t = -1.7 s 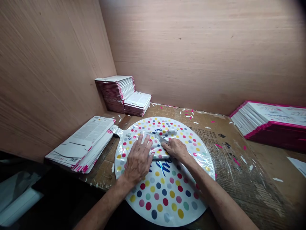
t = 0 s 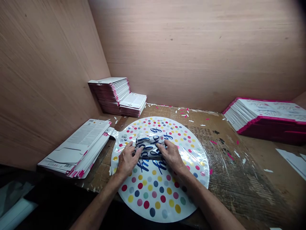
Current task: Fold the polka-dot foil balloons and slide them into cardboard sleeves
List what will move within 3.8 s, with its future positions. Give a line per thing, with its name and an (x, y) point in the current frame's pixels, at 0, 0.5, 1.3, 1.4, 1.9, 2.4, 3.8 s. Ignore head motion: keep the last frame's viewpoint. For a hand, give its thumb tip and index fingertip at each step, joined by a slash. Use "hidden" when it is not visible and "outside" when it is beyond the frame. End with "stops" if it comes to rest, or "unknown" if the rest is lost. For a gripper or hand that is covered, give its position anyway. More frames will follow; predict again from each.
polka-dot foil birthday balloon: (150, 148) (153, 145) (157, 170) (157, 170) (169, 176) (176, 176) (172, 189)
white and pink cardboard sleeve: (76, 144) (76, 144) (76, 144) (76, 144) (76, 144) (83, 141) (156, 146)
left hand: (141, 148)/(139, 154) (149, 146)/(145, 135) (153, 151)/(148, 141) (152, 152)/(146, 141) (131, 147)/(130, 145) (88, 149)/(80, 157) (151, 162)/(150, 167)
right hand: (158, 144)/(161, 149) (158, 140)/(160, 143) (150, 157)/(155, 155) (151, 156)/(156, 157) (161, 159)/(164, 165) (169, 157)/(172, 164) (172, 167)/(173, 152)

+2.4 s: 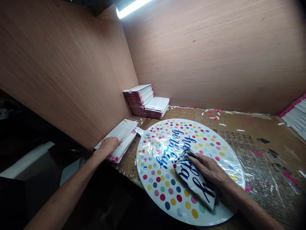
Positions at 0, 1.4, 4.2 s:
polka-dot foil birthday balloon: (196, 179) (190, 189) hidden
white and pink cardboard sleeve: (118, 134) (175, 145) (197, 155)
left hand: (121, 141)/(116, 146) (170, 159)/(169, 164) (179, 148)/(197, 149)
right hand: (189, 158)/(193, 166) (191, 168)/(193, 153) (182, 168)/(185, 160)

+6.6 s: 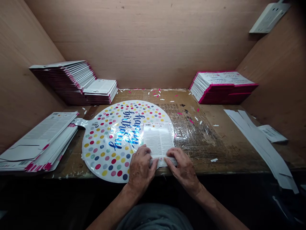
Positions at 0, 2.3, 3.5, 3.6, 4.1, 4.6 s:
polka-dot foil birthday balloon: (127, 134) (127, 134) (145, 132) (145, 132) (141, 138) (147, 137)
white and pink cardboard sleeve: (158, 142) (60, 65) stops
left hand: (155, 159)/(154, 162) (82, 121)/(76, 128) (90, 137)/(94, 136) (94, 133)/(98, 133) (96, 132)/(94, 130) unknown
right hand: (168, 158)/(166, 157) (128, 146)/(138, 151) (98, 131)/(102, 133) (99, 131)/(103, 135) (138, 114)/(140, 116) (146, 118)/(146, 118)

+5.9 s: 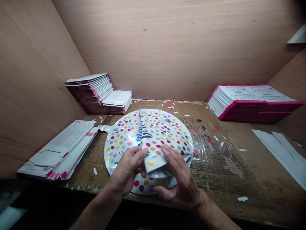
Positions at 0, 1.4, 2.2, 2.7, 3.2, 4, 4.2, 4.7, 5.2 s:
polka-dot foil birthday balloon: (162, 142) (160, 123) (156, 124) (167, 124) (165, 146) (147, 149) (146, 148) (147, 144) (145, 154)
left hand: (151, 150)/(146, 158) (139, 129)/(138, 129) (147, 127)/(141, 121) (144, 124)/(138, 121) (162, 152)/(161, 157) (127, 164)/(130, 153) (127, 157)/(123, 149) (132, 152)/(133, 144) (130, 160)/(142, 154)
right hand: (159, 175)/(165, 147) (182, 125)/(182, 128) (171, 127)/(164, 125) (194, 120)/(185, 113) (171, 177)/(173, 157) (157, 152)/(158, 158) (152, 146)/(160, 153) (141, 158)/(138, 154) (160, 160)/(153, 159)

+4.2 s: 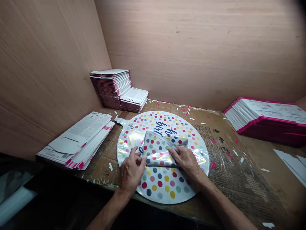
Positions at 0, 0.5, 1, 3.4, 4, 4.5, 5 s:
polka-dot foil birthday balloon: (162, 150) (162, 147) (162, 156) (196, 198) (173, 189) (175, 177) (172, 173)
white and pink cardboard sleeve: (77, 134) (77, 134) (77, 134) (152, 150) (154, 147) (158, 141) (163, 137)
left hand: (144, 157)/(140, 148) (148, 153)/(149, 144) (146, 161)/(159, 156) (163, 150)/(152, 155) (157, 166)/(152, 163) (149, 158)/(150, 162) (154, 152)/(155, 155)
right hand: (169, 149)/(177, 159) (157, 160)/(153, 156) (180, 166)/(171, 163) (191, 179)/(196, 186) (170, 171)/(175, 175) (173, 160)/(176, 156) (171, 156)/(176, 161)

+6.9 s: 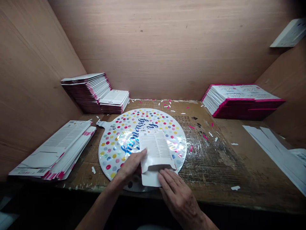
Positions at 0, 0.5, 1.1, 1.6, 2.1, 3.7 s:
white and pink cardboard sleeve: (156, 153) (168, 167) (171, 170) (167, 166) (176, 166) (78, 77)
left hand: (145, 147)/(148, 161) (168, 165)/(170, 158) (170, 168)/(171, 159) (168, 218)/(165, 193) (163, 178)/(156, 168) (69, 81)/(69, 88)
right hand: (162, 189)/(155, 178) (175, 185)/(170, 182) (177, 206)/(186, 207) (180, 206)/(174, 192) (180, 200)/(176, 185) unknown

